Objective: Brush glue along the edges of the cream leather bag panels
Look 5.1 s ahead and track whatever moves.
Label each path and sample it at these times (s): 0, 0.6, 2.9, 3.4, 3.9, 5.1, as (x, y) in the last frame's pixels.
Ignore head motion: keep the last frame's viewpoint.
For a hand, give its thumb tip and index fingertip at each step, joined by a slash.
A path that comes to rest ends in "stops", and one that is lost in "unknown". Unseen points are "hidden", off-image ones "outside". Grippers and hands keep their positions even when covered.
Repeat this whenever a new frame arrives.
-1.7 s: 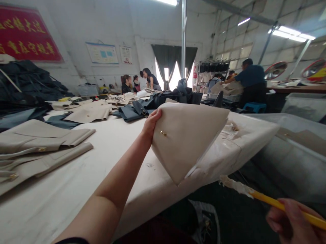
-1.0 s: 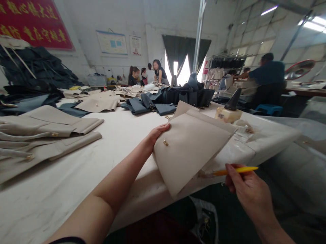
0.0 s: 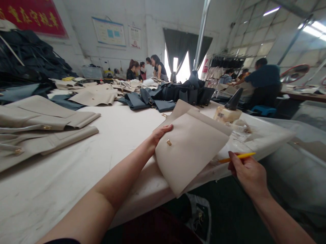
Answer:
cream leather bag body: (190, 145) (190, 146) (205, 101) (197, 133) (187, 146) (187, 135)
yellow-handled glue brush: (232, 159) (237, 167) hidden hidden (258, 159) hidden
left hand: (173, 127)/(177, 126) (174, 127)/(177, 127) (186, 43)/(189, 51) (178, 102)/(179, 102) (166, 124)/(170, 125) (161, 120)/(162, 115)
right hand: (234, 151)/(234, 162) (231, 160)/(230, 166) unknown

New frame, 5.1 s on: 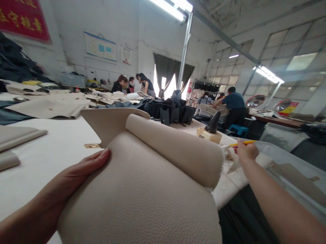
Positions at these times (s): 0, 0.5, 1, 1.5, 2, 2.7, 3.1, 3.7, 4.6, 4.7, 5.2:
cream leather bag body: (150, 180) (150, 189) (150, 202) (151, 205) (152, 207) (151, 204) (147, 207) (148, 206) (154, 207) (154, 204) (151, 203)
yellow-handled glue brush: hidden (261, 162) (232, 207) (222, 193) (220, 196) (219, 200) (218, 196) (217, 200) (225, 205) (230, 214) outside

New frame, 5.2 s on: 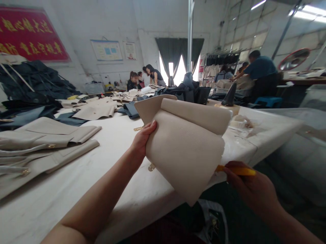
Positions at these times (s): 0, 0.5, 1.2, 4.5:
cream leather bag body: (186, 144) (183, 144) (182, 144) (186, 157)
yellow-handled glue brush: (230, 170) (229, 179) (230, 185) (284, 179)
right hand: (229, 168)/(227, 170) (223, 174)/(228, 192) (224, 177)/(228, 191) (280, 171)/(274, 177)

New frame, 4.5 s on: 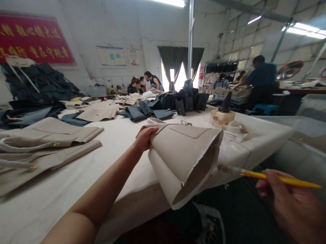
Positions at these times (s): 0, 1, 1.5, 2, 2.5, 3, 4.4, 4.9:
cream leather bag body: (183, 157) (181, 151) (181, 151) (179, 151) (179, 152) (179, 151) (193, 148) (192, 149)
yellow-handled glue brush: (267, 177) (225, 183) (241, 172) (228, 172) (221, 181) (220, 190) (236, 178) (229, 171)
left hand: (158, 129)/(161, 130) (159, 124)/(160, 126) (159, 125)/(162, 126) (160, 126)/(163, 128) (161, 127)/(163, 129) (161, 127)/(163, 129) (162, 134)/(164, 130) (163, 135)/(165, 132)
right hand: (263, 169)/(260, 176) (219, 177)/(223, 187) (232, 162)/(236, 170) (222, 165)/(227, 173) (214, 172)/(219, 181) (215, 180)/(219, 188) (231, 172)/(232, 178) (225, 164)/(228, 171)

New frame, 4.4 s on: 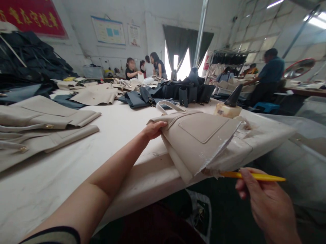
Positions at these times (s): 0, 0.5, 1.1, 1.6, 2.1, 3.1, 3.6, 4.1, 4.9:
yellow-handled glue brush: (243, 175) (236, 167) (231, 170) (234, 169) (241, 164) (224, 187) (229, 184) (258, 195) hidden
right hand: (240, 168)/(237, 174) (233, 160)/(233, 166) (228, 160)/(228, 166) (235, 159)/(235, 166) (237, 155)/(238, 162) (221, 180)/(222, 186) (226, 181)/(226, 184) (265, 188)/(260, 195) unknown

